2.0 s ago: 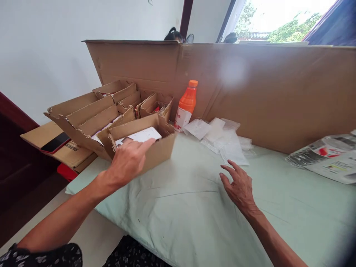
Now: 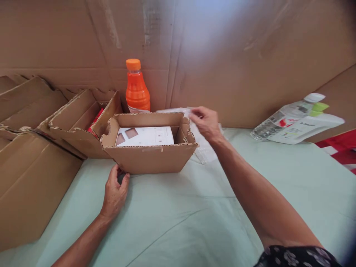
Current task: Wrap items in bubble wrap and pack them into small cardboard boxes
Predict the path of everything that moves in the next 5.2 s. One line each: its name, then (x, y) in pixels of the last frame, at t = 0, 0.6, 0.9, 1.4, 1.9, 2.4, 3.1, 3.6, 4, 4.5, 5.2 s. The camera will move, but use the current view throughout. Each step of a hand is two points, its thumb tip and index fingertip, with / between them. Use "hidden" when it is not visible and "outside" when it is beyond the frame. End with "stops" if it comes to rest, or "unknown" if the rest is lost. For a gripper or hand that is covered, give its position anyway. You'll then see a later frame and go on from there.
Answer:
cardboard box with white carton: (149, 145) (149, 146) (175, 158) (164, 169) (164, 169) (176, 159) (176, 156) (180, 159) (180, 159) (181, 158) (174, 143)
bubble wrap sheet: (205, 147) (205, 147) hidden hidden hidden hidden hidden (223, 139) (223, 138) (240, 161) (231, 153)
left hand: (128, 173)/(125, 165) (124, 172)/(120, 160) (141, 192)/(137, 173) (138, 206)/(134, 192) (137, 203)/(133, 191) (146, 183)/(142, 170) (146, 179)/(144, 173) (147, 180)/(145, 172) (146, 180)/(146, 170) (147, 180)/(144, 167) (140, 209)/(140, 193)

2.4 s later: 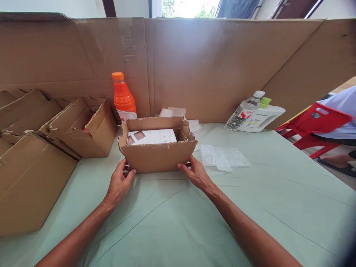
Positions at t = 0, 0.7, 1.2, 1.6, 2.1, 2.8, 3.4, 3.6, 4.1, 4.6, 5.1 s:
cardboard box with white carton: (157, 147) (158, 143) (159, 145) (159, 145) (162, 146) (158, 136) stops
bubble wrap sheet: (228, 156) (228, 156) (228, 156) (228, 156) (228, 156) (228, 156) (221, 165) (219, 168) (214, 174) (147, 214) (155, 251)
bubble wrap sheet: hidden hidden (199, 131) (198, 130) (209, 145) (204, 141) (219, 157) (219, 157) (201, 150) (206, 179) (206, 179)
left hand: (135, 169)/(132, 161) (136, 168)/(135, 164) (136, 168)/(135, 163) (135, 169)/(136, 162) (136, 168)/(134, 159) (130, 190)/(131, 180) (140, 157)/(134, 141) (141, 160)/(134, 144) (144, 200)/(149, 188) (145, 249)/(158, 236) outside/(160, 253)
right hand: (178, 164)/(178, 158) (192, 162)/(184, 153) (203, 132)/(201, 128) (203, 131)/(203, 125) (181, 164)/(180, 158) (210, 149)/(207, 146) (180, 152)/(180, 142) (188, 152)/(185, 142) (210, 160)/(204, 159) outside/(154, 248) (189, 218)/(186, 206)

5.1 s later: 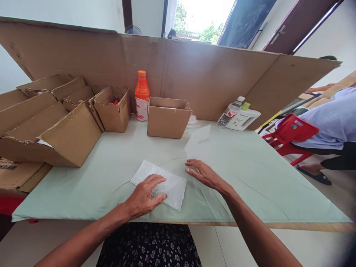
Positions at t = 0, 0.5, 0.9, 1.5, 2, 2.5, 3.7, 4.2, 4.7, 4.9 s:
cardboard box with white carton: (168, 119) (170, 118) (163, 130) (158, 128) (164, 116) (151, 112) stops
bubble wrap sheet: (161, 184) (162, 184) (162, 184) (162, 184) (162, 184) (162, 184) (175, 185) (189, 113) (179, 118) (179, 118)
bubble wrap sheet: (198, 141) (198, 141) (198, 141) (198, 141) (198, 141) (198, 141) (198, 141) (201, 126) (203, 116) (204, 112)
left hand: (162, 190)/(166, 179) (155, 126)/(151, 115) (147, 145)/(142, 136) (146, 143)/(140, 132) (151, 126)/(146, 117) (141, 121)/(135, 113) (158, 158)/(157, 159) (159, 159)/(162, 153) (159, 158)/(163, 155) (159, 158)/(163, 156)
right hand: (185, 167)/(182, 164) (181, 127)/(182, 121) (179, 141)/(179, 136) (176, 142)/(176, 135) (177, 127)/(178, 122) (166, 127)/(166, 118) (171, 162)/(167, 157) (194, 111)/(196, 115) unknown

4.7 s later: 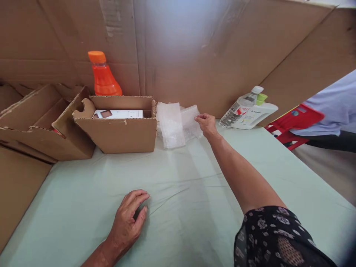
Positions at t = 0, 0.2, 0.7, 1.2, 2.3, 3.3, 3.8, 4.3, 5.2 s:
cardboard box with white carton: (120, 126) (120, 126) (120, 126) (120, 126) (120, 126) (120, 126) (122, 128) (135, 175) (144, 207)
bubble wrap sheet: (206, 123) (206, 116) (202, 199) (178, 218) (175, 219) (165, 256) (177, 233) (239, 224) (204, 189)
left hand: (143, 205)/(150, 198) (143, 205)/(150, 198) (153, 217)/(147, 199) (166, 252)/(172, 230) (161, 244)/(168, 227) outside/(149, 217) (117, 146)/(119, 126) (119, 219)/(131, 218) outside

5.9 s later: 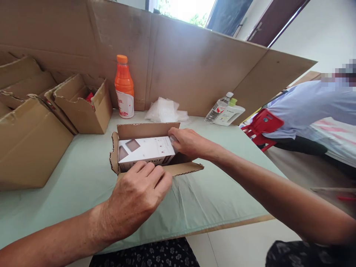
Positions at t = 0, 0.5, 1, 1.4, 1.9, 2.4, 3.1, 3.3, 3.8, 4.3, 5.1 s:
cardboard box with white carton: (151, 152) (152, 156) (208, 164) (225, 162) (266, 141) (259, 129) (211, 119) stops
cardboard box with red snack packets: (83, 105) (83, 105) (83, 105) (83, 105) (83, 105) (83, 105) (83, 105) (86, 99) (100, 145) (114, 146) (130, 111)
bubble wrap sheet: (175, 143) (177, 144) (229, 165) (240, 170) hidden hidden hidden hidden hidden hidden hidden
left hand: (163, 181)/(170, 177) (115, 185)/(104, 166) (169, 179)/(170, 162) (183, 160)/(182, 151) (179, 183)/(187, 171) (173, 191)/(181, 185) (105, 118)/(99, 100) (94, 101)/(89, 82) (49, 185)/outside (91, 171)/(86, 165) (114, 131)/(107, 123)
right hand: (175, 140)/(172, 139) (185, 171)/(186, 157) (216, 189)/(219, 181) (220, 188)/(220, 178) (256, 154)/(279, 151) (242, 147)/(249, 144) (151, 177)/(145, 169) (152, 176)/(146, 169) (158, 167)/(154, 156) (145, 170)/(145, 154) (171, 131)/(169, 124)

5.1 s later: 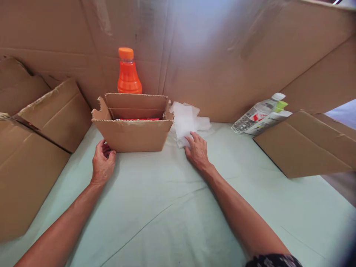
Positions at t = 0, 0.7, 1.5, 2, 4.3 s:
bubble wrap sheet: (184, 125) (181, 191) (174, 206) (173, 209) (173, 209)
bubble wrap sheet: hidden (195, 130) (185, 123) (229, 172) outside
left hand: (115, 150)/(107, 139) (137, 198)/(142, 184) (166, 233)/(175, 223) (154, 208)/(160, 193) outside/(96, 253)
right hand: (187, 147)/(184, 138) (195, 210)/(188, 198) (181, 113)/(182, 113) (245, 152)/(240, 151) (194, 176)/(192, 168)

